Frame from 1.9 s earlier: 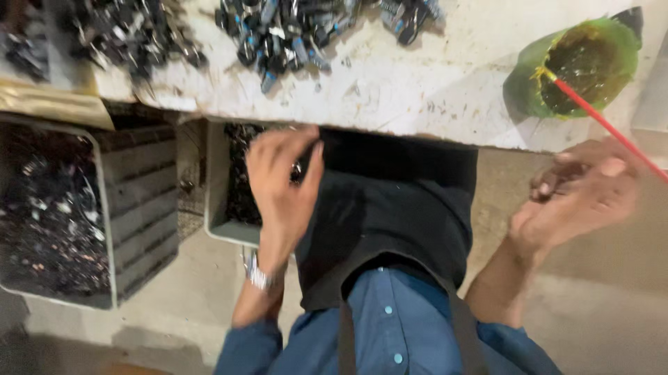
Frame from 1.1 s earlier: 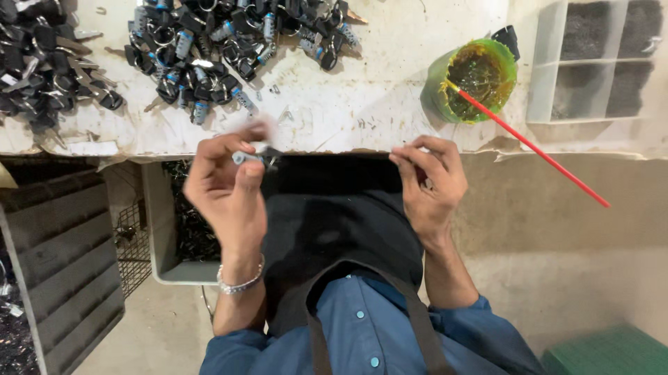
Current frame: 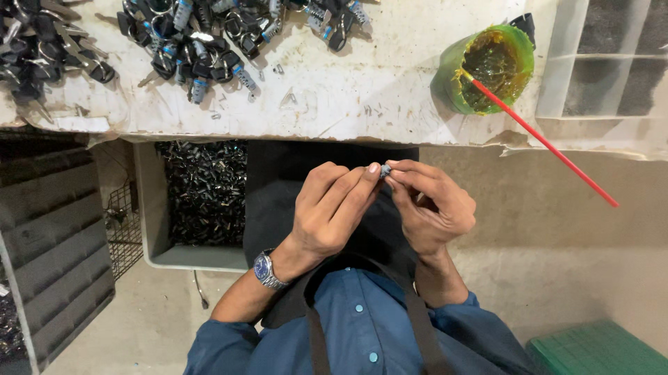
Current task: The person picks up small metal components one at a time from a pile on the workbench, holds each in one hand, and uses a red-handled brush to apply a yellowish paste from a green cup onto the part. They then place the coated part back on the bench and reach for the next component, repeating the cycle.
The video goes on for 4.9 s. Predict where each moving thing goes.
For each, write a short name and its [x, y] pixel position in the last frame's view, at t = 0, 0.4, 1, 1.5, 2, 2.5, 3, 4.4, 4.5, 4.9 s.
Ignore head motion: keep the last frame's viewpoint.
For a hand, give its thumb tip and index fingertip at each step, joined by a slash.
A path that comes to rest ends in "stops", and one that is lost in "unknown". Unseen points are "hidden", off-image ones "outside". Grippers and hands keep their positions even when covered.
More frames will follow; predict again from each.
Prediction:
red-handled brush: [539, 138] [539, 138] [412, 178] [424, 191] [488, 130] [491, 153] stops
grey-blue lock cylinder with key: [384, 171] [352, 138] [305, 165] [319, 188] [214, 170] hidden hidden hidden hidden hidden
grey-blue lock cylinder with key: [240, 74] [240, 74] [240, 74] [240, 74] [240, 74] [278, 115] [317, 157] [341, 143] [346, 154] [371, 186]
left hand: [373, 178]/[373, 163] [350, 149]/[348, 118] [308, 178]/[294, 154] [318, 197]/[305, 175] [228, 178]/[212, 160] [228, 105]/[228, 95] [294, 179]/[284, 154] [356, 177]/[358, 138] [365, 184]/[370, 150] [369, 202]/[364, 183]
right hand: [392, 176]/[401, 173] [508, 124]/[514, 108] [448, 192]/[431, 186] [461, 201]/[444, 193] [536, 192]/[508, 165] [349, 168]/[361, 141] [358, 147]/[352, 136] [388, 176]/[390, 168] [392, 177]/[394, 171] [388, 190]/[395, 185]

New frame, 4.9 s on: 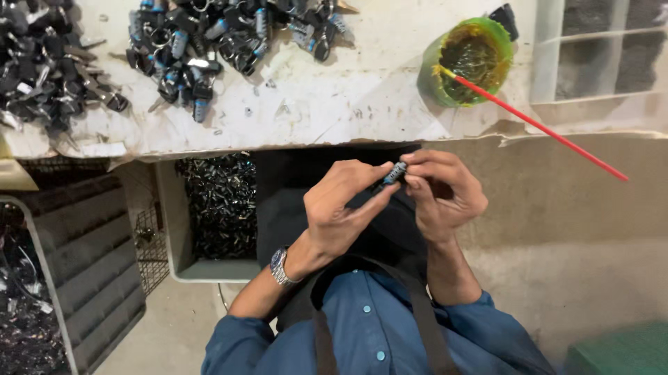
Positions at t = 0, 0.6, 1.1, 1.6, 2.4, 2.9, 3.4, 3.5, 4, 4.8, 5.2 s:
red-handled brush: [534, 124] [534, 124] [544, 142] [471, 161] [531, 121] [531, 121] [531, 121] [531, 121] [531, 121] [560, 134] [463, 168]
grey-blue lock cylinder with key: [394, 175] [393, 175] [374, 159] [364, 153] hidden hidden hidden hidden hidden hidden hidden
grey-blue lock cylinder with key: [200, 104] [200, 104] [200, 104] [200, 104] [219, 114] [270, 159] [346, 164] [345, 161] [370, 169] [364, 160] [358, 162]
left hand: [390, 184]/[383, 163] [388, 186]/[383, 169] [368, 170]/[365, 146] [370, 164]/[359, 142] [220, 117]/[203, 110] [261, 163]/[257, 150] [334, 177]/[335, 157] [335, 175]/[331, 151] [359, 179]/[347, 160] [357, 175]/[351, 155] [356, 177]/[344, 155]
right hand: [411, 171]/[419, 165] [401, 170]/[415, 163] [594, 160]/[559, 145] [513, 171]/[493, 162] [399, 162]/[399, 156] [368, 152]/[370, 143] [378, 126]/[381, 124] [379, 131]/[385, 128] [374, 163]/[382, 159] [613, 170]/[580, 149] [508, 184]/[492, 175]

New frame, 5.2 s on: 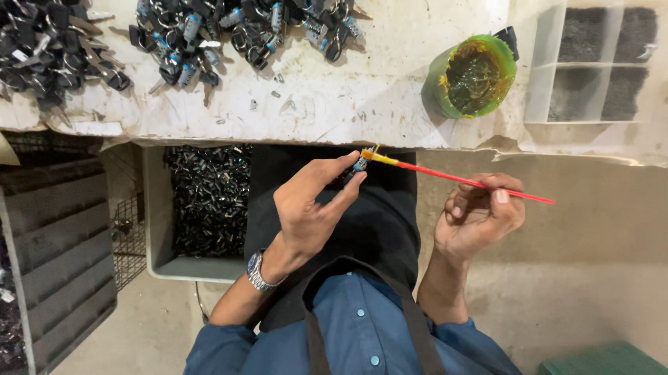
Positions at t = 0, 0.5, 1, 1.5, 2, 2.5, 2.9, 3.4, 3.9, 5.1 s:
red-handled brush: [459, 179] [518, 130] [526, 136] [526, 136] [526, 136] [526, 136] [526, 136] [526, 136] [531, 143] [496, 163]
grey-blue lock cylinder with key: hidden hidden hidden [265, 115] [266, 117] [328, 149] [365, 166] [374, 166] [353, 151] [360, 144]
left hand: [360, 176]/[351, 152] [245, 176]/[223, 156] [244, 78]/[232, 54] [257, 123]/[249, 102] [265, 124]/[251, 115] [325, 152]/[332, 126] [363, 178]/[357, 152] [364, 176]/[365, 160] [350, 163]/[346, 141] [354, 157]/[343, 137]
right hand: [503, 195]/[488, 186] [526, 147]/[513, 140] [410, 157]/[411, 148] [382, 140]/[387, 127] [387, 132]/[390, 129] [391, 147]/[393, 136] [378, 167]/[383, 160] [382, 172]/[388, 169] [551, 152]/[546, 138] [524, 175]/[505, 165]

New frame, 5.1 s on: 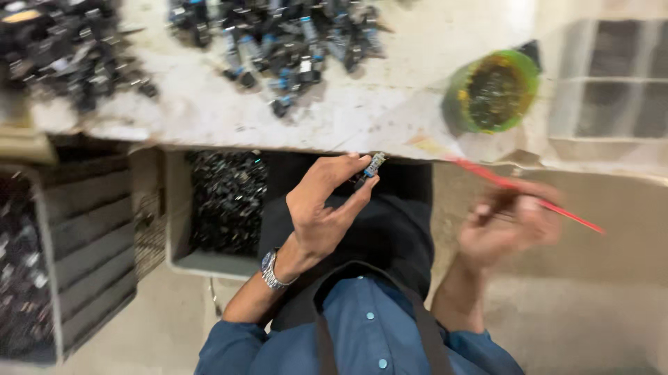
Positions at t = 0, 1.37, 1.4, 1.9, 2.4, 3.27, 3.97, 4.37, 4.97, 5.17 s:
red-handled brush: [514, 187] [545, 152] [545, 152] [545, 152] [505, 147] [455, 272] [467, 293] [497, 273] [498, 167] [492, 158]
grey-blue lock cylinder with key: [285, 101] [389, 185] [390, 186] [391, 195] [376, 204] [345, 226] [350, 274] [349, 269] hidden hidden
left hand: [366, 178]/[355, 160] [387, 196]/[381, 173] [389, 198]/[383, 175] [390, 207]/[395, 191] [482, 132]/[498, 117] [438, 270]/[445, 256] [347, 320]/[331, 320] [343, 318]/[329, 314] [255, 198]/[252, 182] [278, 136]/[279, 108]
right hand: [542, 203]/[523, 190] [407, 186]/[411, 179] [404, 186]/[409, 181] [406, 198]/[416, 192] [542, 178]/[520, 158] [488, 313]/[489, 304] [513, 334]/[509, 324] [533, 317]/[534, 306] [487, 212]/[491, 200] [500, 204]/[521, 212]

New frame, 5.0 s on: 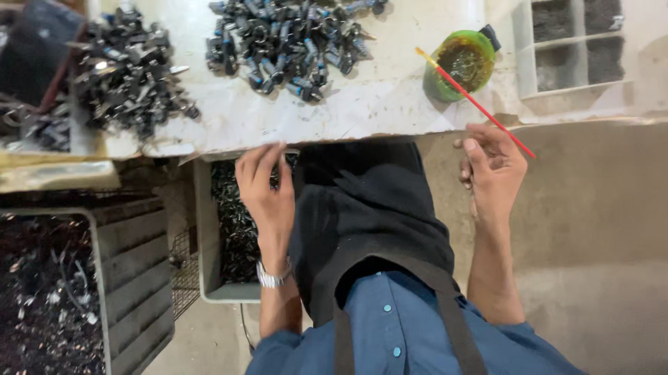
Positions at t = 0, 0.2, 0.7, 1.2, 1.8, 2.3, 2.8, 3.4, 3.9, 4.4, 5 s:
red-handled brush: [476, 103] [466, 91] [433, 100] [497, 99] [485, 72] [509, 66] stops
dark cloth rag: outside outside outside outside outside outside [529, 19] [448, 132] [422, 129] [424, 129] [422, 140]
left hand: [282, 160]/[278, 144] [294, 106]/[293, 79] [276, 114]/[277, 95] [263, 129]/[263, 116] [222, 157]/[218, 149] [221, 133]/[219, 127] [258, 151]/[260, 140] [301, 73]/[305, 62] [277, 57]/[276, 47] [268, 65]/[269, 55] [266, 65]/[266, 56]
right hand: [477, 142]/[478, 132] [482, 125]/[501, 128] [459, 108]/[459, 93] [529, 110]/[529, 107] [507, 77]/[508, 55] outside [604, 27]/outside [440, 145]/[453, 117] [389, 115]/[400, 93] [384, 119]/[386, 101] [387, 136]/[386, 112]

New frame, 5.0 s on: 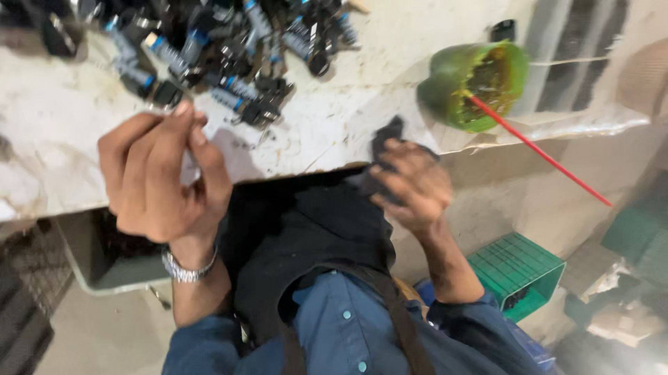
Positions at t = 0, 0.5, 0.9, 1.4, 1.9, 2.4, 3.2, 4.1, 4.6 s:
dark cloth rag: [388, 160] [398, 155] [403, 166] [380, 168] [386, 187] [434, 247] [293, 259] hidden hidden
left hand: [181, 116]/[179, 104] [187, 129]/[184, 112] [182, 139]/[181, 125] [191, 142]/[187, 128] [187, 147]/[184, 135] [192, 245]/[196, 227] [288, 264]/[285, 232] unknown
right hand: [364, 186]/[371, 165] [379, 173]/[382, 155] [384, 178]/[387, 161] [370, 184]/[376, 165] [375, 201]/[375, 185] [448, 251]/[487, 211] [329, 299]/[319, 277] [402, 186]/[390, 175] [395, 221]/[390, 215]

